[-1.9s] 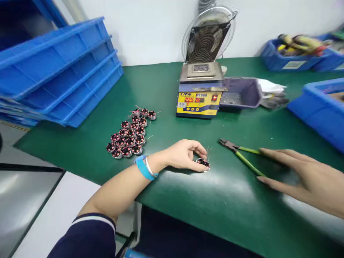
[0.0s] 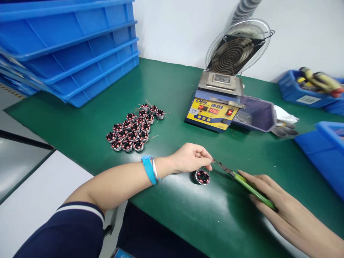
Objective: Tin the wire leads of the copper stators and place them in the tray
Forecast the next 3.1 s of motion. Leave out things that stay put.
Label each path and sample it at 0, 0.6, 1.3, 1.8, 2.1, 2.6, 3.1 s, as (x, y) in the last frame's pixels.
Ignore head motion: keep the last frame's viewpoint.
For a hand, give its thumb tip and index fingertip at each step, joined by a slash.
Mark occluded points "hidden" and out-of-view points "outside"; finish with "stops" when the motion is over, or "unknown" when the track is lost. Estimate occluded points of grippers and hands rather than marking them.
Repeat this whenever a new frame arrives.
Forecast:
right hand: (250, 192)/(234, 172) (252, 192)/(238, 175) (246, 189)/(241, 186) (249, 189)/(241, 176) (254, 188)/(250, 172) (253, 189)/(249, 171) (252, 192)/(250, 187)

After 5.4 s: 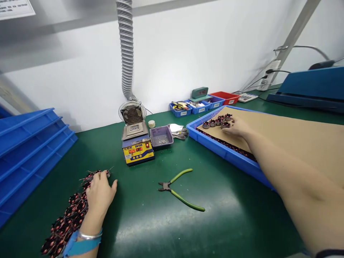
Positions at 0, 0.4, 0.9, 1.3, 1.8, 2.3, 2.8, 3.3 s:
copper-wound stator: (107, 174) (112, 176) (152, 212) (151, 211) (152, 212) (154, 213) (146, 216) (146, 214)
left hand: (113, 179)/(108, 171) (113, 177)/(113, 177) (166, 222)/(152, 206) (161, 218)/(154, 208) (162, 214)/(149, 210) (158, 210)/(156, 197) (153, 205)/(148, 201) (154, 202)/(149, 203)
right hand: (225, 114)/(225, 114) (174, 184)/(168, 173) (171, 188)/(166, 171) (160, 221)/(154, 206) (167, 189)/(174, 198) (150, 198)/(157, 208) (150, 202)/(154, 193) (149, 202)/(150, 189)

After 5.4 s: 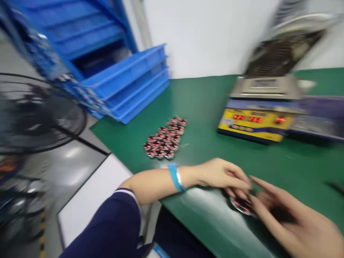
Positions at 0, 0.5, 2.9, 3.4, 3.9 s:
copper-wound stator: (243, 205) (248, 205) hidden hidden (262, 221)
left hand: (259, 197)/(254, 196) (268, 194)/(254, 188) unknown
right hand: (246, 195)/(242, 178) (264, 199)/(257, 184) unknown

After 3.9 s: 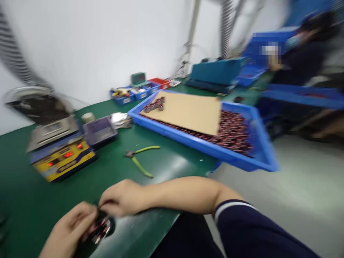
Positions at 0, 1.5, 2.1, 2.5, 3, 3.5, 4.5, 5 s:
copper-wound stator: (101, 229) (90, 233) (93, 233) (91, 233) (90, 234) (91, 233) (91, 237) (89, 239)
left hand: (102, 206)/(94, 219) (95, 205)/(95, 210) (96, 206)/(94, 212) (97, 207)/(95, 213) (96, 206)/(94, 213) (96, 206)/(94, 213) (98, 211)/(94, 216) (98, 212)/(94, 217)
right hand: (102, 208)/(101, 208) (87, 209)/(96, 208) (86, 212)/(98, 204) (92, 209)/(99, 212) (97, 207)/(94, 212) (98, 206)/(97, 209) (96, 211)/(103, 218) (98, 212)/(98, 215)

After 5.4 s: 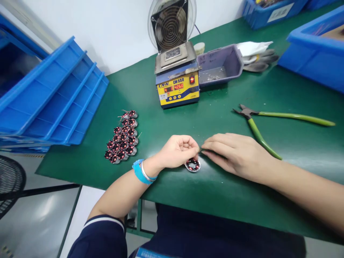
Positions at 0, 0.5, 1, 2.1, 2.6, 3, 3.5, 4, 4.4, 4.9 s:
copper-wound stator: (193, 164) (193, 165) (192, 165) hidden hidden hidden (170, 32) (169, 37) (171, 25) (176, 23)
right hand: (205, 152)/(203, 152) (201, 153)/(203, 154) (209, 142)/(211, 144) unknown

